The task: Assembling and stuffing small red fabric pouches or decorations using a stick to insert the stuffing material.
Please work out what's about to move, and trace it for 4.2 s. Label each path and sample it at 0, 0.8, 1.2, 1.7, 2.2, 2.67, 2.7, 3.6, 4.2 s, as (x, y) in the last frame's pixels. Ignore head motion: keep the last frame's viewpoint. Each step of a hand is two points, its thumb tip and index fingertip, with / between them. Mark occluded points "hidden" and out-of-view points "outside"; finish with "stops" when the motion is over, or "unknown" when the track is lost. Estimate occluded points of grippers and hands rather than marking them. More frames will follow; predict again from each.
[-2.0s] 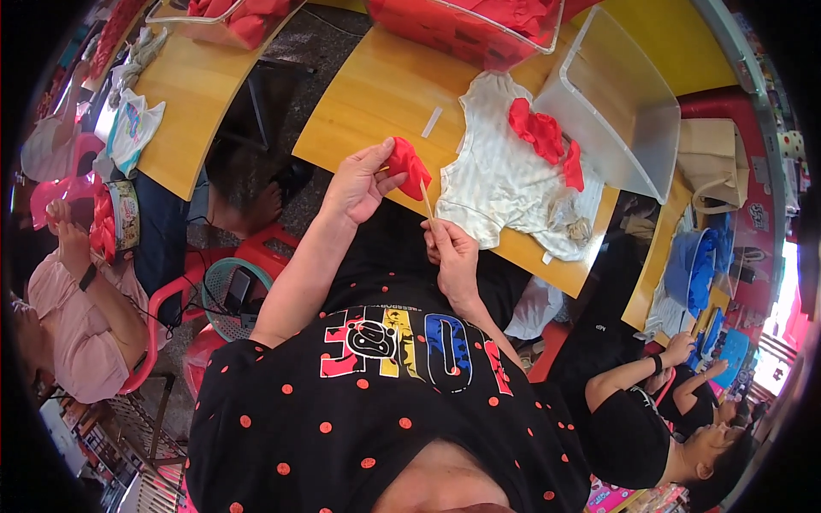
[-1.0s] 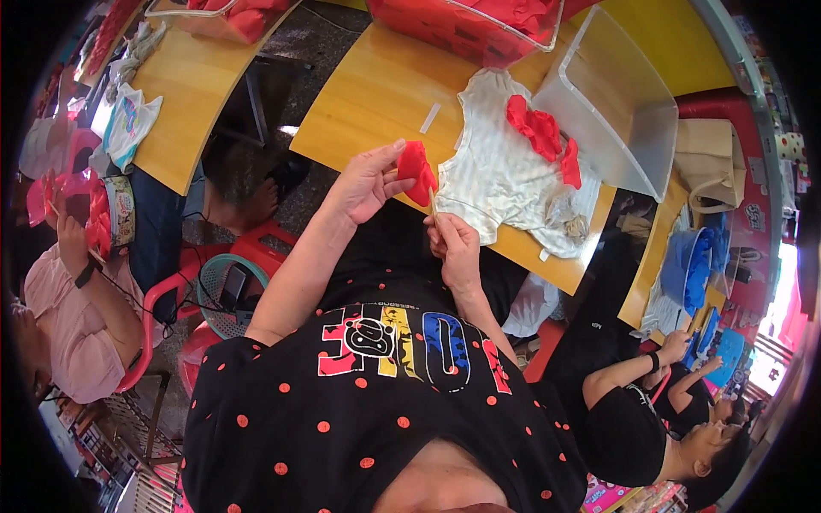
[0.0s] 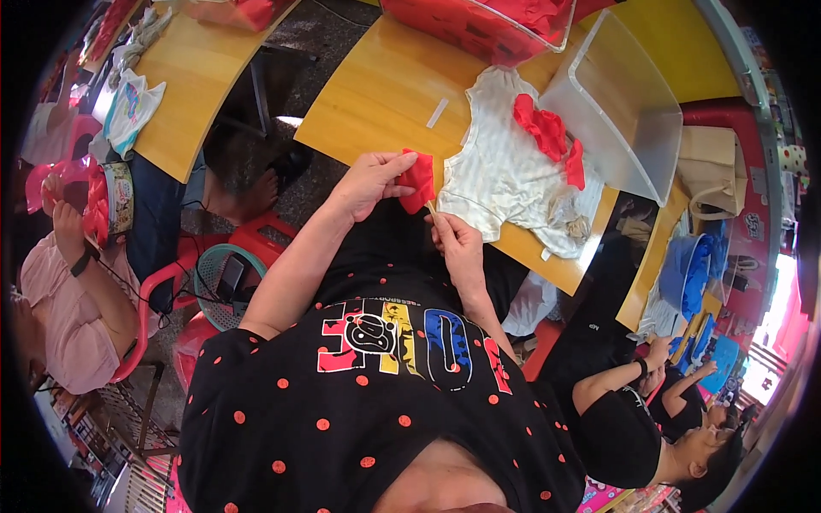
red fabric pouch: (417, 181) (416, 167) (426, 166) (421, 159) (428, 162) (422, 165) (423, 164) (417, 167) (421, 182)
thin wooden stick: (431, 209) (429, 200) (432, 200) (436, 191) (436, 195) (437, 200) (438, 199) (439, 205) (432, 211)
left hand: (410, 154)/(420, 167) (400, 136)/(416, 139) (411, 133)/(428, 137) (405, 126)/(424, 130) (417, 132)/(432, 135) (423, 141)/(433, 143) (423, 139)/(434, 141) (422, 152)/(430, 149) (436, 176)/(437, 179)

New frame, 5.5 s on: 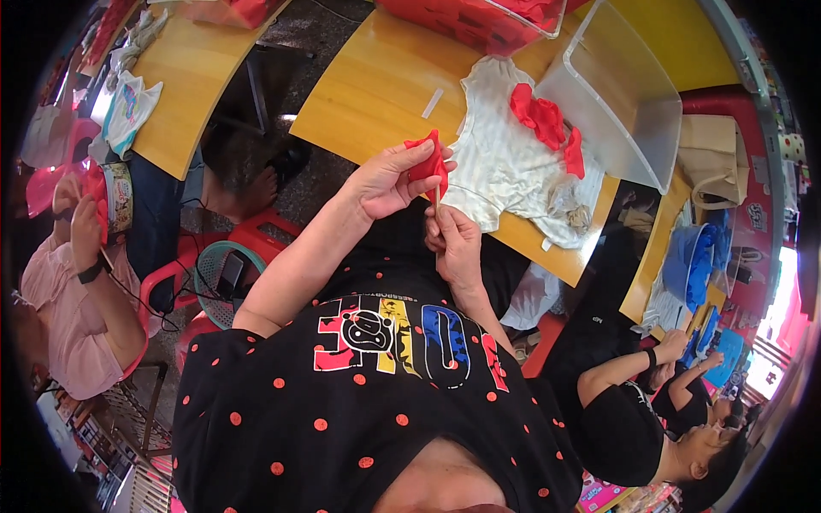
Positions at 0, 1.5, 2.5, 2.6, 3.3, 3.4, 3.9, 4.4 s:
red fabric pouch: (428, 163) (438, 163) (437, 150) (435, 153) (444, 156) (444, 157) (439, 157) (436, 169)
thin wooden stick: (437, 199) (431, 197) (441, 195) (445, 197) (462, 191) (463, 192) (460, 190) (452, 191)
left hand: (424, 139)/(440, 144) (419, 134)/(428, 134) (429, 137)/(420, 131) (429, 140)/(420, 135) (427, 140)/(434, 144) (429, 142)/(435, 147) (424, 142)/(429, 147) (428, 155)/(430, 160)
right hand: (445, 210)/(427, 212) (438, 209)/(424, 209) (451, 211)/(440, 210) (455, 212)/(451, 208) (468, 203)/(473, 194) (469, 202)/(473, 194) (471, 204)/(474, 196) (464, 204)/(467, 198)

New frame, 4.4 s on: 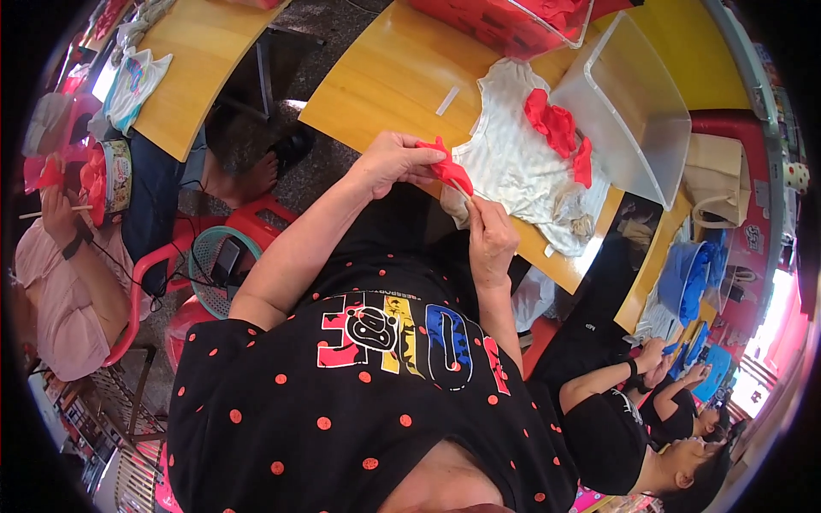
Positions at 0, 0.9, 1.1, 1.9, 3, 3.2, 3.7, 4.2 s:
red fabric pouch: (448, 167) (441, 144) (458, 150) (442, 132) (457, 174) (451, 180) (455, 169) (455, 175)
thin wooden stick: (462, 190) (449, 186) (459, 190) (502, 164) (487, 127) (478, 116) (493, 109) (488, 140)
left hand: (440, 152)/(441, 157) (411, 116)/(427, 119) (430, 118)/(442, 122) (411, 108)/(423, 109) (444, 153)/(445, 142) (460, 189)/(461, 178) (457, 185)/(462, 172) (453, 167)/(457, 164)
right hand: (473, 204)/(477, 198) (455, 197)/(445, 193) (463, 199)/(454, 198) (489, 198)/(487, 190) (480, 163)/(480, 169) (477, 157)/(474, 158) (487, 148)/(480, 154) (472, 177)/(477, 175)

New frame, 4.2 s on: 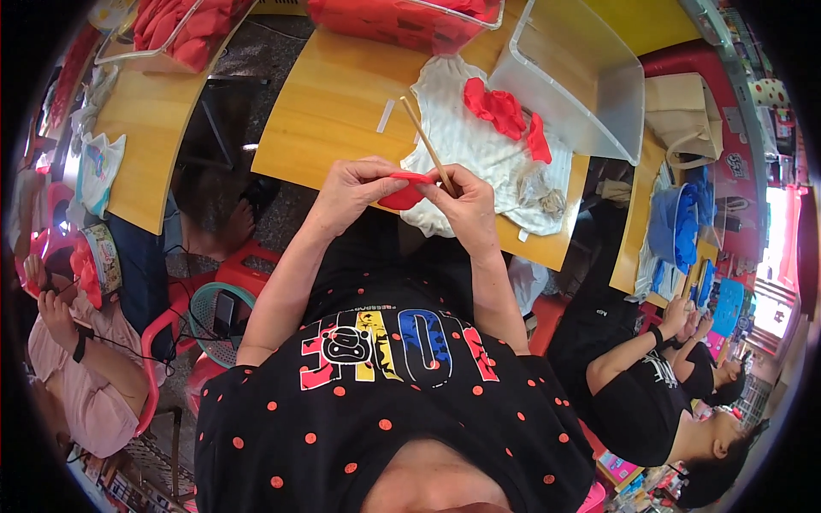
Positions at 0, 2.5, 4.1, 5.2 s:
red fabric pouch: (405, 189) (437, 171) (413, 168) (481, 164)
thin wooden stick: (428, 146) (443, 123) stops
stained gray-brown rag: (532, 187) (507, 184) (463, 210) (495, 211)
left hand: (400, 182)/(405, 177) (448, 188)/(444, 171) (407, 165)/(416, 165) (427, 170)/(430, 161)
right hand: (422, 187)/(428, 182) (506, 192)/(515, 171) (461, 195)/(460, 185) (543, 190)/(544, 176)

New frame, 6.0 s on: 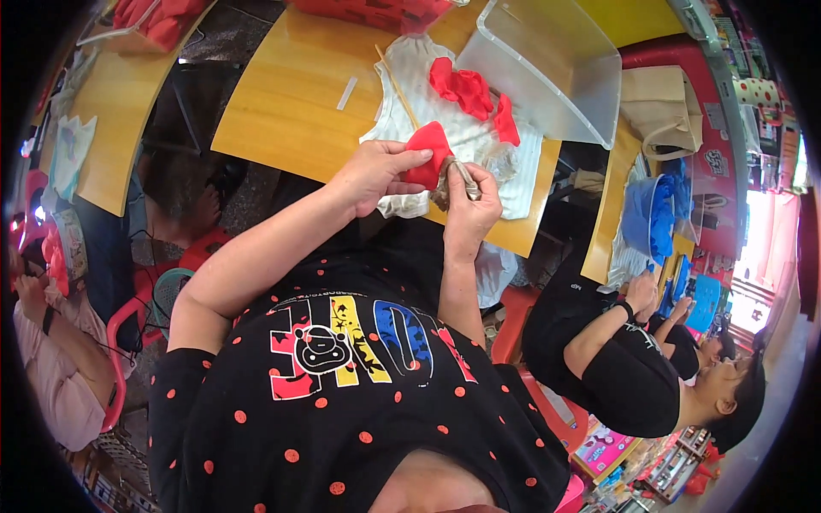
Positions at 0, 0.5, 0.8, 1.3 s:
red fabric pouch: (427, 154) (414, 163) (417, 169) (401, 156)
stained gray-brown rag: (454, 183) (438, 191) (438, 193) (421, 192)
left hand: (428, 151)/(432, 161) (418, 162)/(421, 167) (427, 177)/(425, 177) (413, 165)/(411, 166)
right hand: (456, 168)/(461, 170) (433, 170)/(444, 169) (434, 173)/(446, 175) (428, 179)/(429, 166)

